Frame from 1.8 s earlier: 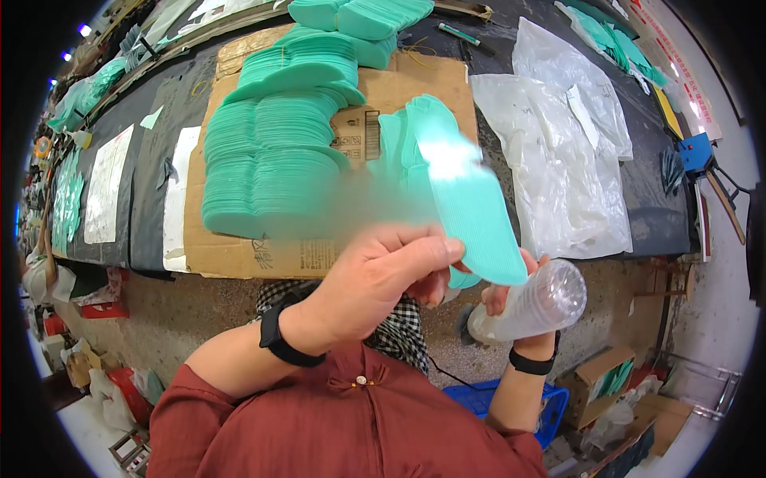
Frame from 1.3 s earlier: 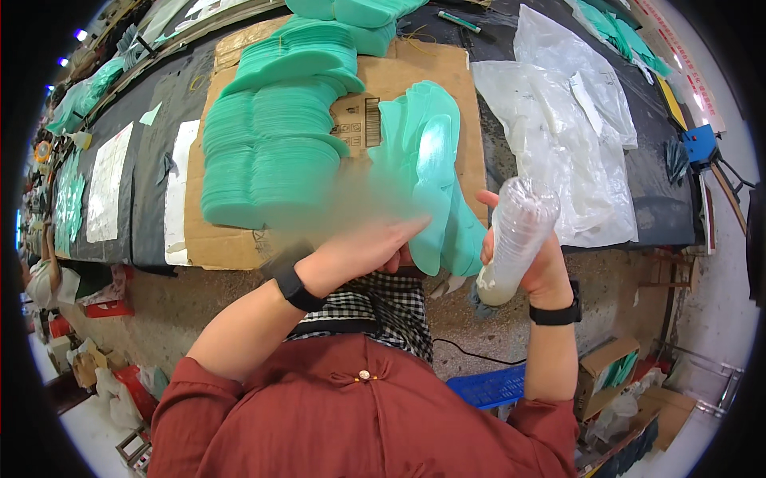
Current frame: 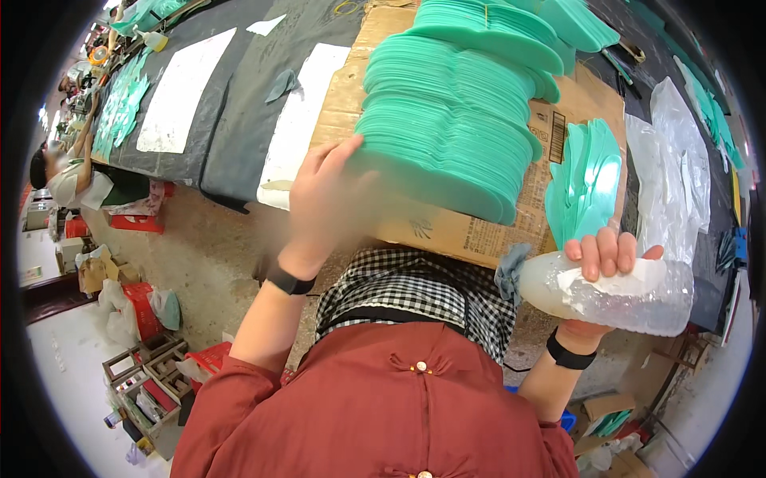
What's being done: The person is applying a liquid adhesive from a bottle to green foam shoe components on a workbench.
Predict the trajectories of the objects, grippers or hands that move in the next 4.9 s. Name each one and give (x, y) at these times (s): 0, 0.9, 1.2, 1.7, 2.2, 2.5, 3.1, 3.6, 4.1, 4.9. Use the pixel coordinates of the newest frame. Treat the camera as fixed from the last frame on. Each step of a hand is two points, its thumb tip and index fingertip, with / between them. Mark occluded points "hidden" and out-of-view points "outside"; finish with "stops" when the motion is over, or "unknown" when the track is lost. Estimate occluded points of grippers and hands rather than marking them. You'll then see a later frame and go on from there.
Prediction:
clear plastic glue bottle with cloth tip: (604, 290) (536, 293) (462, 261) (374, 201) (390, 247) (522, 260) (386, 157) (520, 277) (539, 281) (507, 261)
green foam shoe piece: hidden (396, 216) (380, 210) (386, 213) (392, 215) stops
green foam shoe piece: hidden hidden hidden (288, 158) (288, 158) (323, 159) (294, 124) (291, 106) (282, 101) (282, 101)
green foam shoe piece: hidden hidden hidden hidden hidden hidden (332, 168) (332, 168) (332, 168) (307, 146)
left hand: (365, 175)/(357, 139) (357, 203)/(359, 182) (346, 205)/(346, 195) (309, 221)/(317, 208) (327, 193)/(329, 181) (317, 178)/(314, 153) (257, 147)/(258, 145) (286, 135)/(276, 121) (285, 136)/(266, 104) (270, 143)/(263, 134)
right hand: (656, 245)/(627, 273) (639, 236)/(547, 270) (532, 187)/(431, 225) (378, 100)/(325, 163) (440, 137)/(360, 215) (588, 192)/(503, 226) (347, 153)/(354, 125) (577, 202)/(508, 239) (589, 218)/(527, 238) (537, 188)/(491, 208)

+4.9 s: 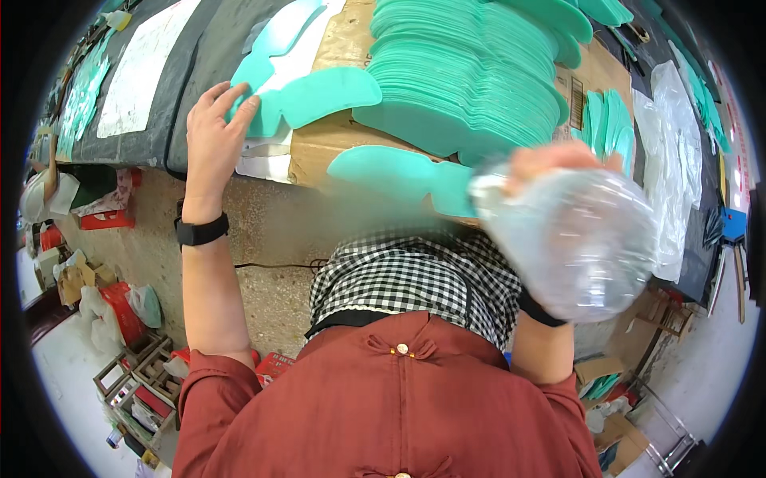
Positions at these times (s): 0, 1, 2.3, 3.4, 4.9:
clear plastic glue bottle with cloth tip: (569, 237) (612, 271) (600, 283) (607, 280) (540, 216)
green foam shoe piece: (413, 179) (442, 186) (440, 190) (478, 293) (469, 198)
left hand: (251, 101)/(242, 93) (367, 164)/(355, 140) (365, 153)/(361, 148) (345, 290)/(352, 283) (256, 187)/(255, 172)
right hand: (599, 159)/(554, 176) (660, 240)/(620, 236) (656, 245)/(600, 243) (655, 246)/(605, 249) (551, 94)/(487, 179)

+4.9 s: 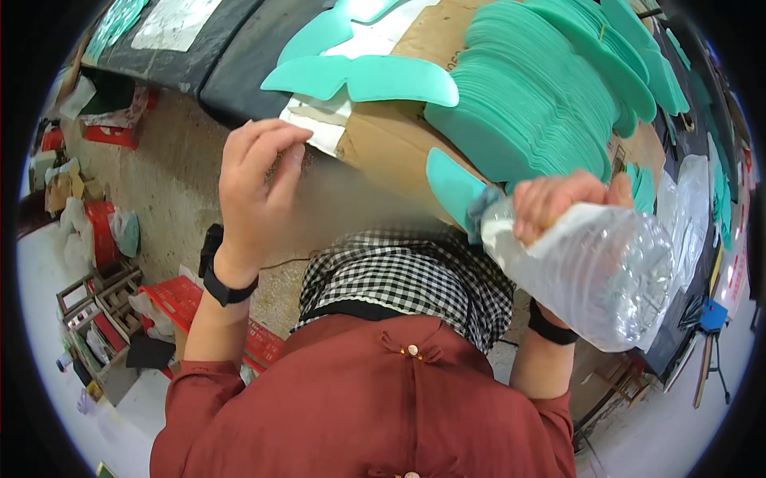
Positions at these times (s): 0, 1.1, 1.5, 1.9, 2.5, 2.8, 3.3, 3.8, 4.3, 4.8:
clear plastic glue bottle with cloth tip: (580, 269) (537, 185) (568, 361) (396, 197) (611, 335) (615, 344) (614, 356) (579, 276) (555, 200) (578, 200)
green foam shoe piece: (357, 76) (358, 71) (344, 73) (352, 58) (346, 78) (332, 3) (491, 231) (459, 171) (471, 227) (484, 227)
left hand: (295, 151)/(301, 134) (265, 95)/(267, 80) (255, 95)/(255, 84) (270, 89)/(269, 77) (295, 101)/(283, 67) (259, 72)/(268, 51) (429, 212)/(468, 205) (437, 217)/(461, 200) (401, 230)/(425, 219) (421, 212)/(440, 196)
right hand: (619, 169)/(549, 223) (570, 150)/(549, 104) (621, 333)/(568, 331) (455, 175)/(455, 140) (651, 324)/(632, 328) (651, 337)/(635, 341) (663, 337)/(644, 353) (635, 206)/(566, 224) (617, 135)/(532, 133) (626, 150)/(557, 173)

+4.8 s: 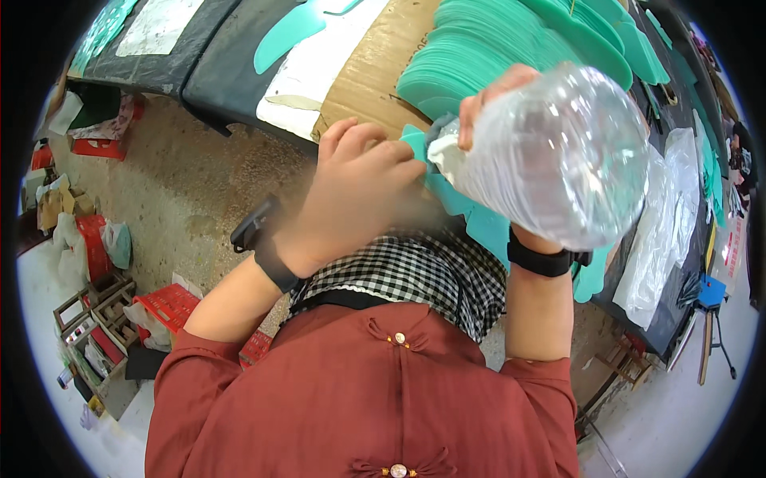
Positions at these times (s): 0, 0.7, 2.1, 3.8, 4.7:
clear plastic glue bottle with cloth tip: (551, 155) (510, 246) (555, 198) (617, 314) (592, 280)
green foam shoe piece: (461, 197) (408, 148) (408, 148) (408, 148) hidden
green foam shoe piece: hidden hidden (391, 125) (427, 180) (461, 193)
left hand: (398, 190)/(415, 173) (347, 150)/(361, 139) (321, 115)/(316, 80) (407, 181)/(430, 122) (399, 169)/(417, 172)
right hand: (595, 104)/(524, 129) (526, 117)/(458, 182) (570, 107)/(522, 110) (666, 289)/(636, 305) (654, 240)/(588, 252)

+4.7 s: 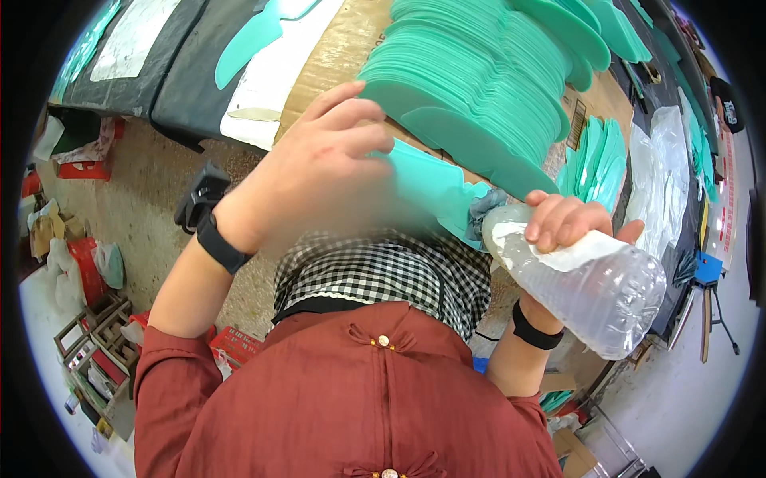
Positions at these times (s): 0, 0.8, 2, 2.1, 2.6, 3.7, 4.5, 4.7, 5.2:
clear plastic glue bottle with cloth tip: (577, 277) (485, 237) (596, 257) (597, 284) (306, 166) (533, 301) (569, 283) (531, 210) (531, 155)
green foam shoe piece: (481, 146) (481, 146) (481, 146) (481, 146) (481, 146) (443, 142) (427, 177) (401, 165) (424, 204)
left hand: (363, 172)/(382, 174) (317, 186)/(332, 170) (298, 149)/(312, 135) (280, 138)/(293, 124) (299, 178)/(311, 156) (410, 133)/(412, 116) (382, 149)/(388, 134) (372, 147)/(384, 130) (465, 463)/(464, 449)
right hand: (645, 230)/(570, 249) (501, 57)/(412, 154) (643, 208)/(592, 226) (648, 254)/(598, 250) (405, 103)/(408, 39) (612, 301)/(521, 256) (626, 210)/(557, 233) (586, 145)/(536, 171) (566, 61)/(503, 116)

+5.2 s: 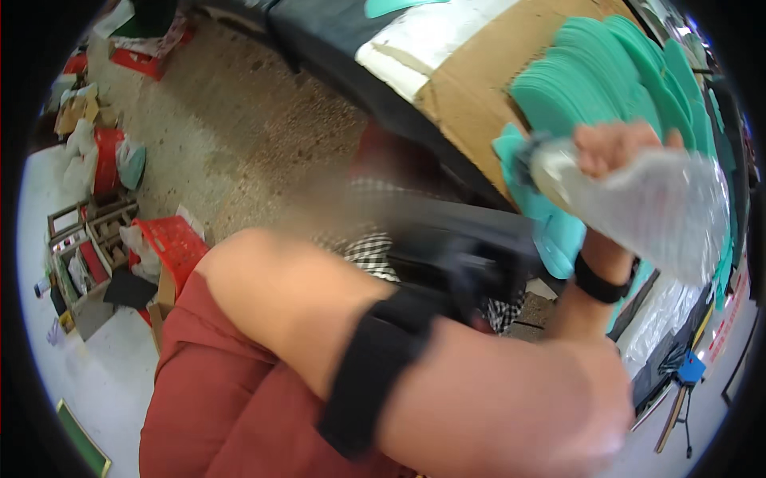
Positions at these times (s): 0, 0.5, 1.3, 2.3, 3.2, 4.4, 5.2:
clear plastic glue bottle with cloth tip: (634, 203) (636, 150) (615, 283) (626, 343) (641, 301) (652, 302) (640, 309)
green foam shoe piece: (536, 209) (530, 197) (521, 181) (529, 203) (528, 206) (539, 197) (528, 203)
left hand: (552, 448)/(553, 434) (551, 460)/(555, 447) (466, 152)/(489, 147) (484, 154)/(499, 130) (476, 159)/(475, 149) (597, 295)/(647, 241) (447, 164)/(460, 148)
right hand: (677, 145)/(632, 166) (668, 133)/(617, 140) (652, 223)/(629, 235) (666, 336)/(639, 321) (679, 324)/(668, 264) (674, 388)/(684, 256) (701, 324)/(670, 305)

